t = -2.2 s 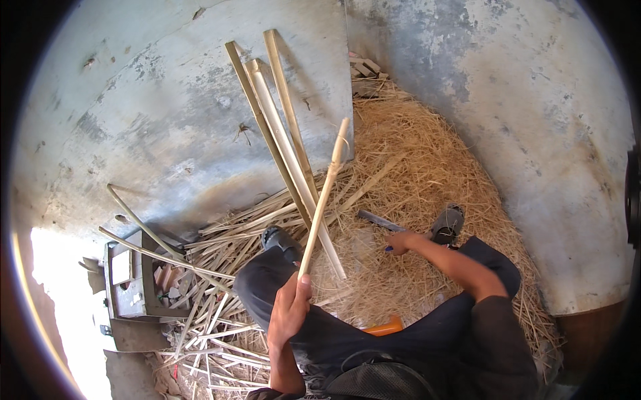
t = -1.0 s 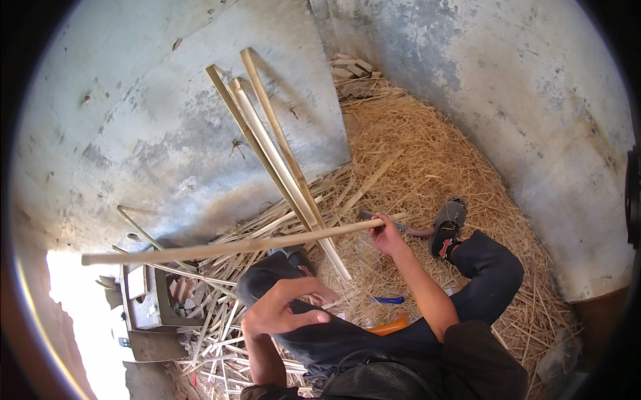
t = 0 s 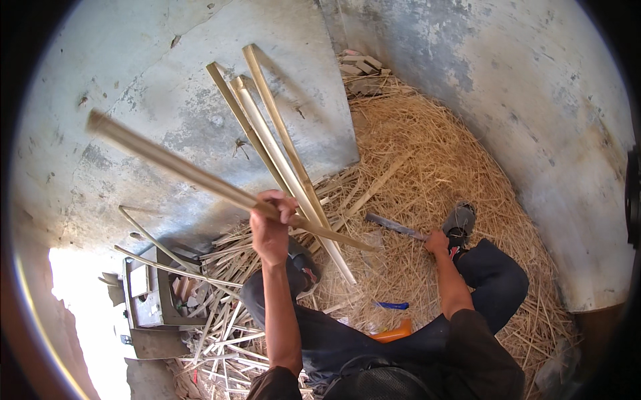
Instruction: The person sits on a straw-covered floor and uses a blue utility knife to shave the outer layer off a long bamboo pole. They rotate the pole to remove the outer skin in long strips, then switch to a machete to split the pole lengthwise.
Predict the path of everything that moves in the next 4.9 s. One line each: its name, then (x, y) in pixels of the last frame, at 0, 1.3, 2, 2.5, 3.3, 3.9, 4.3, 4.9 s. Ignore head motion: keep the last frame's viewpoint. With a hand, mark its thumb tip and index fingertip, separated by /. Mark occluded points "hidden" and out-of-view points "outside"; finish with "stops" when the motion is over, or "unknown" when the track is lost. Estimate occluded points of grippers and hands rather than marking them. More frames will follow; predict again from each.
long split bamboo pole: (255, 205) (287, 160) (300, 143) (304, 148) (309, 162) (298, 161) (290, 156) (289, 159)
machete: (403, 230) (425, 222) (407, 221) (369, 230) (363, 221) (361, 223) (353, 217) (357, 220)
left hand: (247, 213)/(279, 196) (281, 132)/(293, 103) (264, 48)/(294, 69) (231, 48)/(287, 81) (237, 49)/(292, 87) (215, 62)/(283, 97) (212, 64)/(268, 89) (208, 68)/(264, 98)
right hand: (426, 242)/(432, 234) (400, 220)/(409, 219) (411, 261)/(407, 258) (374, 266)/(369, 271) (370, 266)/(373, 273) (361, 265)/(362, 270) (357, 264)/(362, 272) (355, 259)/(360, 265)

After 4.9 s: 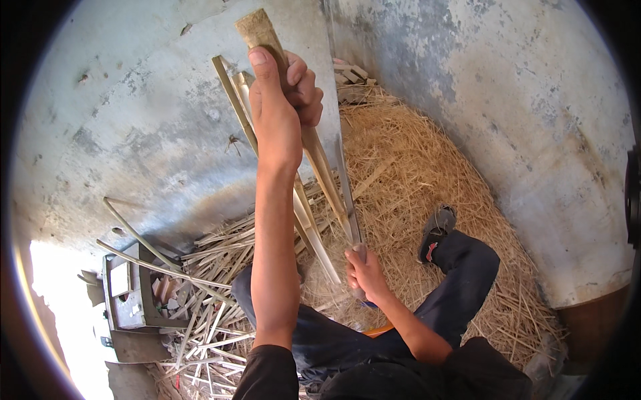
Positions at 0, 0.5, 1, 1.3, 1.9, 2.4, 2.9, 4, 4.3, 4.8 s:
long split bamboo pole: (311, 140) (301, 142) (303, 150) (287, 158) (315, 148) (317, 144) (291, 152) (270, 167) (270, 167) (263, 174)
machete: (351, 213) (348, 221) (401, 243) (386, 255) (365, 259) (370, 260) (373, 253) (369, 244) (367, 250) (370, 246)
left hand: (249, 47)/(291, 85) (241, 50)/(280, 79) (294, 124)/(299, 103) (303, 162)/(315, 178) (342, 174)/(340, 196) (347, 175)/(347, 200) (331, 179)/(330, 203) (314, 189)/(314, 211) (320, 193)/(317, 216) (315, 196)/(313, 220)
right hand: (348, 252)/(351, 258) (347, 255)/(350, 262) (393, 265)/(392, 269) (374, 277)/(373, 279) (366, 280)/(366, 286) (365, 282)/(365, 288) (366, 277)/(367, 282) stops

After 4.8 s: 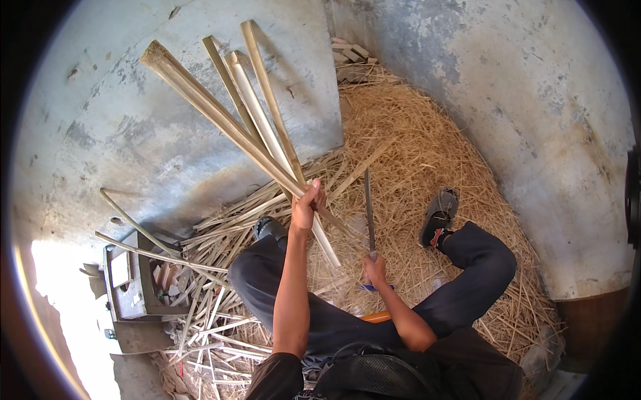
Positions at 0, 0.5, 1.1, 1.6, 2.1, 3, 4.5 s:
long split bamboo pole: (258, 155) (260, 154) (299, 133) (284, 140) (284, 139) (276, 141) (319, 128)
machete: (371, 228) (370, 228) (354, 226) (355, 232) (360, 241) (359, 240) (360, 218)
left hand: (313, 177)/(310, 202) (314, 176)/(311, 201) (341, 171)/(334, 197) (335, 176)/(328, 201) (337, 179)/(331, 205) (324, 169)/(323, 198) (343, 147)/(350, 153)
right hand: (363, 258)/(365, 263) (363, 257)/(365, 260) (351, 252)/(354, 256) (353, 259)/(354, 265) (355, 267)/(356, 272) (355, 268)/(356, 272) (350, 247)/(355, 251)

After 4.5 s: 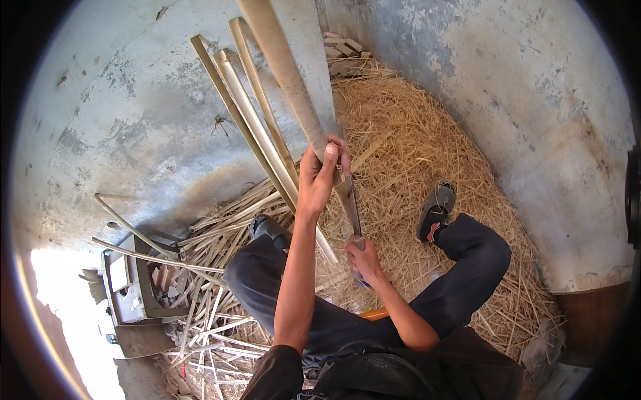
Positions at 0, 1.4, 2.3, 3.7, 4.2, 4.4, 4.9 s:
long split bamboo pole: (311, 125) (237, 179) (221, 199) (272, 290) (285, 270) (284, 269) (305, 275)
machete: (356, 215) (365, 233) (362, 227) (425, 162) (458, 149) (458, 148) (462, 155)
left hand: (335, 144)/(342, 149) (250, 180)/(273, 196) (221, 200)/(248, 213) (152, 361)/(164, 362) (163, 311)/(173, 321) (163, 310)/(175, 317) (178, 301)/(185, 306)
right hand: (346, 244)/(352, 249) (356, 262)/(358, 265) (356, 257)/(358, 262) (390, 201)/(377, 199) (397, 204)/(401, 212) (396, 206)/(398, 206) (400, 216)/(403, 193)

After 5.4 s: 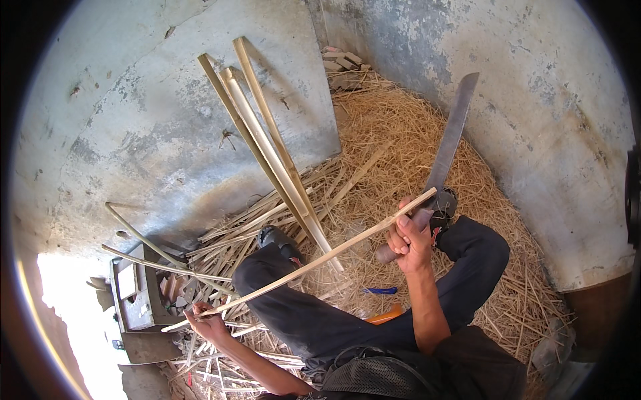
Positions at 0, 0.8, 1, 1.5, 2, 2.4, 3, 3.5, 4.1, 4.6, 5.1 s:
long split bamboo pole: (303, 270) (298, 264) (316, 245) (396, 128) (441, 122) (408, 112) (349, 122) (329, 126) (317, 134) (303, 142) (295, 147)
machete: (442, 163) (449, 177) (478, 167) (595, 82) hidden (523, 1) (445, 166) (360, 202) (357, 212) (365, 218) (360, 218)
left hand: (182, 309)/(192, 309) (172, 304)/(176, 289) (178, 285)/(190, 275) (282, 227)/(282, 216) (403, 156)/(380, 85) (418, 129)/(417, 118) (369, 122)/(369, 102) (317, 72)/(322, 116) (297, 82)/(308, 123) (275, 87)/(289, 125) (273, 94)/(283, 132)
right hand: (401, 217)/(402, 208) (421, 202)/(424, 222) (462, 180)/(457, 209) (587, 62)/(592, 94) unknown

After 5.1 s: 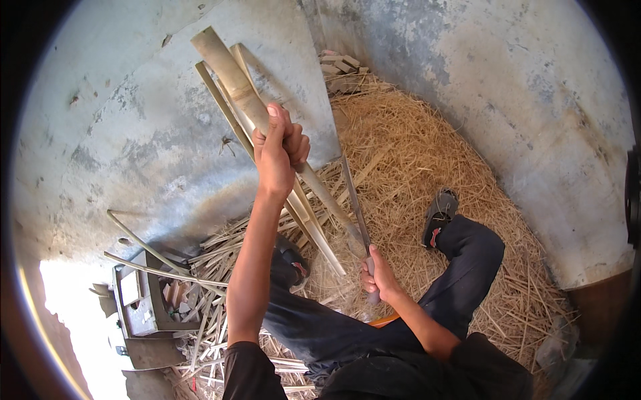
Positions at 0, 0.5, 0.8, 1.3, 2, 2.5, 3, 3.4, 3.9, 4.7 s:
long split bamboo pole: (292, 155) (302, 155) (309, 153) (304, 154) (292, 160) (293, 157) (308, 154) (322, 155) (280, 198) (221, 264)
machete: (361, 222) (360, 216) (376, 198) (373, 208) (366, 229) (366, 227) (364, 228) (367, 222) (368, 232) (344, 225)
left hand: (269, 103)/(280, 140) (284, 104)/(292, 146) (298, 99)/(302, 141) (288, 103)/(296, 144) (269, 111)/(281, 148) (279, 107)/(285, 146) (307, 108)/(307, 147) (323, 104)/(322, 143) unknown
right hand: (373, 242)/(366, 267) (375, 243)/(368, 266) (376, 236)/(366, 258) (360, 258)/(367, 266) (357, 266)/(366, 270) (359, 269)/(366, 272) (361, 270)/(368, 274) (362, 264)/(369, 266) (366, 269)/(369, 271) (360, 269)/(363, 262)

